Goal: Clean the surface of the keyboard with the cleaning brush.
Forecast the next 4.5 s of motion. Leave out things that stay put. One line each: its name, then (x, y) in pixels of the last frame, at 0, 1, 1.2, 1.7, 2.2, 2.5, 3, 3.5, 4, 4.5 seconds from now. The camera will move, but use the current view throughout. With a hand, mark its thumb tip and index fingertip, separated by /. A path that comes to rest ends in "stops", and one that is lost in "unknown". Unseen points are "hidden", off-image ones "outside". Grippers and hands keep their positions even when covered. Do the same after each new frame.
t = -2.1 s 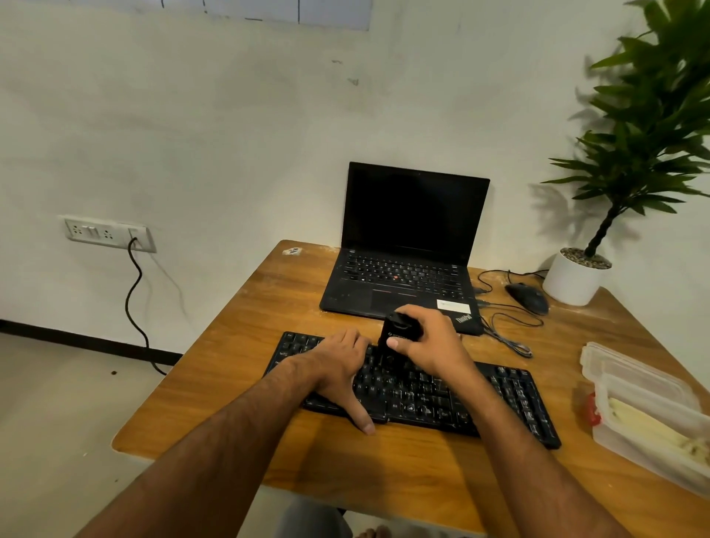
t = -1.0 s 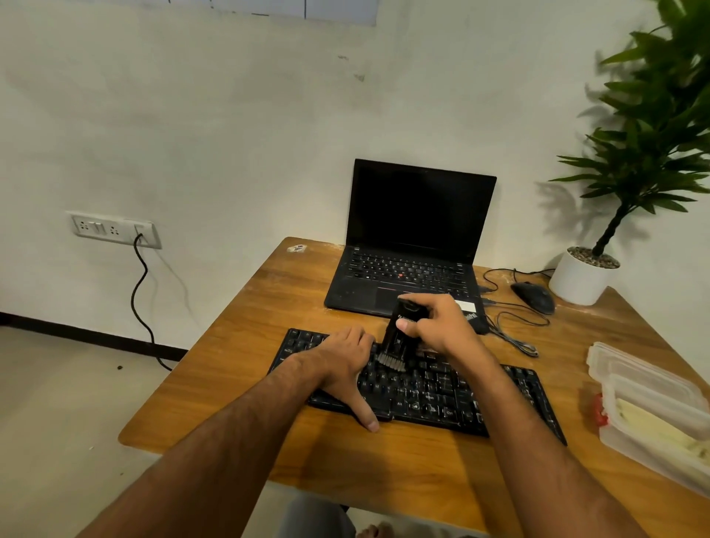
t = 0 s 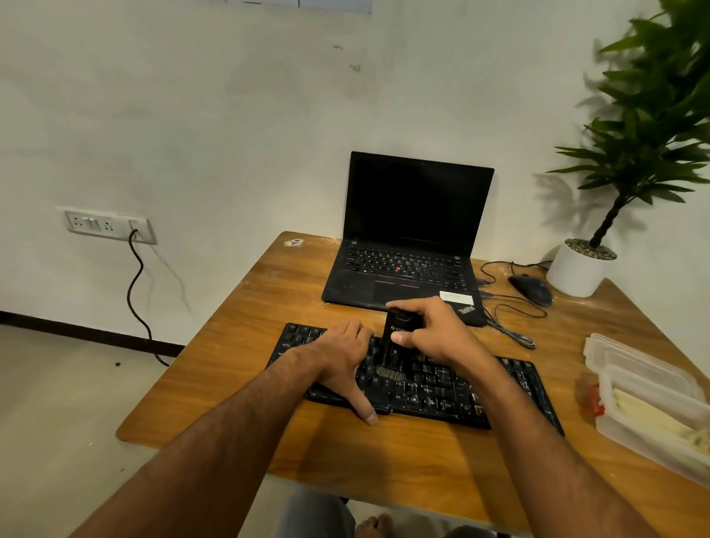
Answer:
black cleaning brush: (398, 343) (402, 360) (401, 352) (409, 361) (407, 360) (418, 353) (415, 375) (430, 358) (425, 330) (437, 329)
right hand: (392, 334)/(388, 301) (396, 347)/(388, 312) (394, 345)/(393, 306) (399, 353)/(393, 313) (395, 353)/(398, 332) (410, 344)/(412, 324) (402, 366)/(399, 342) (422, 348)/(418, 326) (418, 332)/(413, 307) (430, 329)/(423, 303)

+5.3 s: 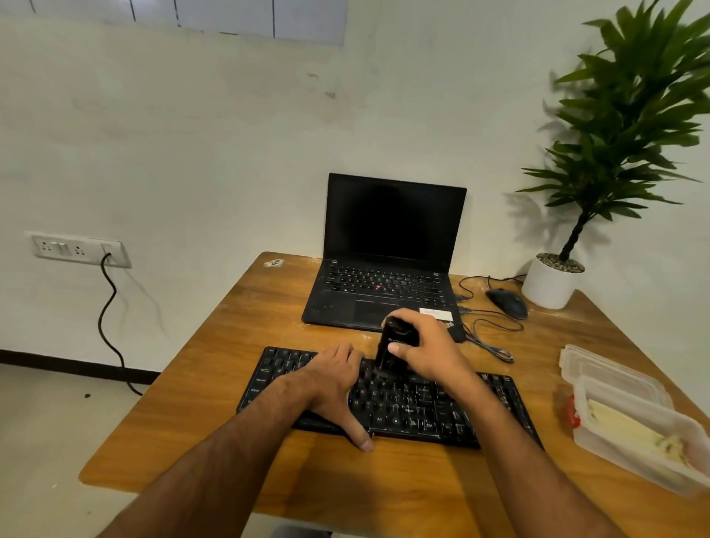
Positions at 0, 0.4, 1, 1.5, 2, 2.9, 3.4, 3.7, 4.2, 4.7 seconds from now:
black cleaning brush: (395, 346) (408, 350) (408, 349) (400, 359) (400, 361) (395, 368) (400, 377) (395, 378) (405, 387) (408, 381)
right hand: (390, 346)/(384, 322) (400, 351)/(392, 321) (400, 347)/(390, 312) (397, 351)/(386, 320) (401, 352)/(384, 320) (385, 353)/(379, 316) (393, 366)/(383, 329) (385, 364)/(380, 329) (395, 373)/(387, 333) (399, 370)/(397, 327)

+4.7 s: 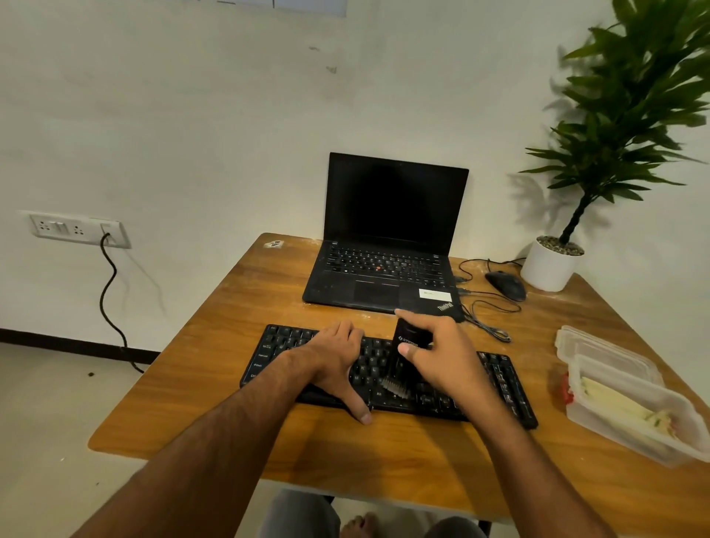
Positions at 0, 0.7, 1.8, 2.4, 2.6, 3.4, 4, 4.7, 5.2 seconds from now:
black cleaning brush: (407, 356) (428, 318) (414, 331) (414, 340) (426, 342) (416, 346) (415, 348) (407, 347) (400, 359)
left hand: (364, 419)/(361, 336) (388, 417)/(380, 339) (387, 417)/(380, 344) (388, 417)/(379, 340) (387, 416)/(379, 340) (388, 417)/(380, 345) stops
right hand: (398, 346)/(397, 304) (422, 310)/(433, 303) (409, 332)/(408, 316) (406, 333)/(411, 317) (419, 329)/(422, 317) (410, 331)/(404, 306) (409, 339)/(404, 312) (404, 339)/(398, 309) (397, 353)/(391, 325)

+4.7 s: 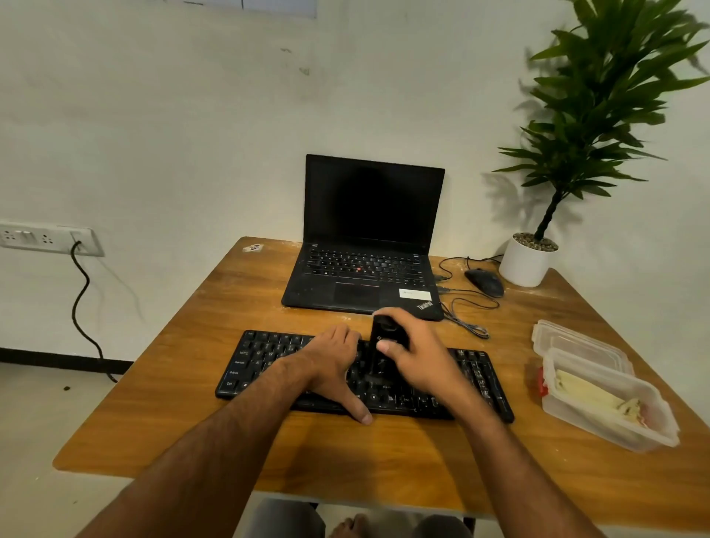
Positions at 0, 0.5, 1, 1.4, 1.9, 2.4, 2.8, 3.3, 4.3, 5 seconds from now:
black cleaning brush: (385, 347) (377, 360) (401, 362) (418, 367) (414, 363) (408, 369) (408, 369) (419, 352) (413, 330) (394, 326)
right hand: (381, 340)/(375, 310) (374, 353)/(368, 326) (397, 356)/(393, 330) (414, 359)/(407, 326) (411, 358)/(406, 327) (402, 362)/(394, 331) (403, 358)/(392, 326) (415, 341)/(407, 311) (409, 322)/(416, 298) (390, 319)/(392, 297)

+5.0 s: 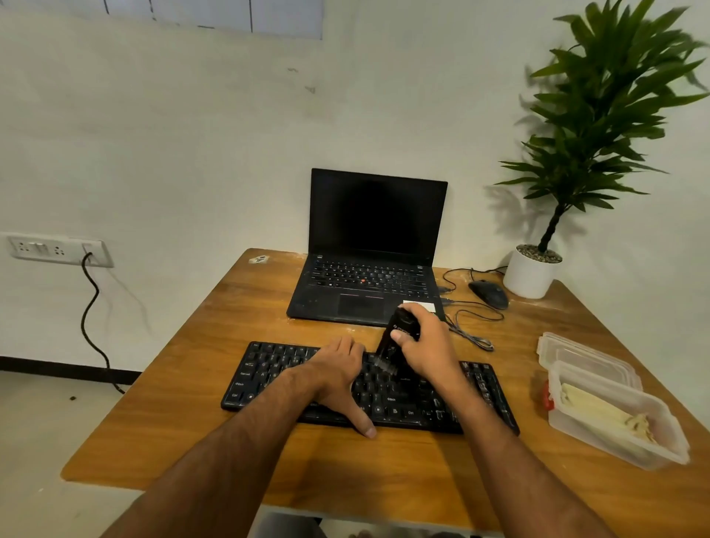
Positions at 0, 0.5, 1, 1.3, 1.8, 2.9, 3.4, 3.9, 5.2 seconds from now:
black cleaning brush: (397, 338) (384, 337) (377, 364) (399, 368) (444, 323) (430, 331) (433, 330) (414, 340) (440, 357)
left hand: (371, 432)/(364, 353) (371, 429)/(363, 357) (370, 430)/(366, 356) (367, 431)/(362, 358) (377, 424)/(375, 347) (391, 428)/(385, 352) stops
right hand: (393, 331)/(395, 309) (377, 333)/(376, 309) (372, 358)/(368, 331) (390, 359)/(384, 333) (442, 312)/(447, 303) (426, 326)/(429, 306) (427, 329)/(426, 304) (410, 339)/(410, 315) (432, 346)/(443, 317)

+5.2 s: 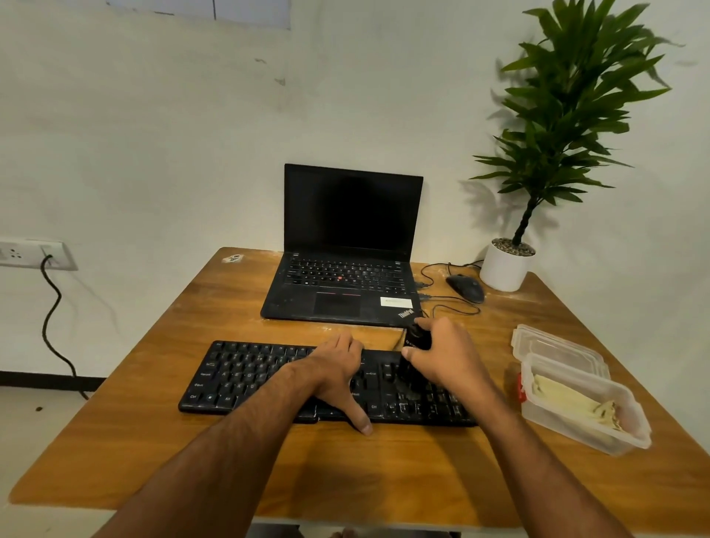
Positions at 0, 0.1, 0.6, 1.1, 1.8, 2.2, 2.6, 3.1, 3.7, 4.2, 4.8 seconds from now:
black cleaning brush: (415, 354) (422, 339) (400, 333) (392, 347) (424, 338) (420, 358) (427, 367) (432, 373) (428, 366) (436, 363) (427, 389)
left hand: (368, 428)/(361, 350) (368, 428)/(362, 351) (368, 428)/(363, 355) (368, 428)/(361, 356) (367, 429)/(361, 350) (366, 429)/(361, 352) (367, 429)/(362, 352) (367, 428)/(363, 352) (376, 429)/(371, 346) (384, 432)/(373, 355) (384, 432)/(375, 358)
right hand: (407, 344)/(417, 313) (412, 330)/(421, 308) (394, 336)/(383, 300) (385, 347)/(373, 308) (412, 335)/(402, 299) (409, 356)/(398, 316) (417, 368)/(400, 328) (420, 369)/(403, 332) (417, 353)/(428, 315) (428, 354)/(440, 318) (415, 383)/(417, 342)

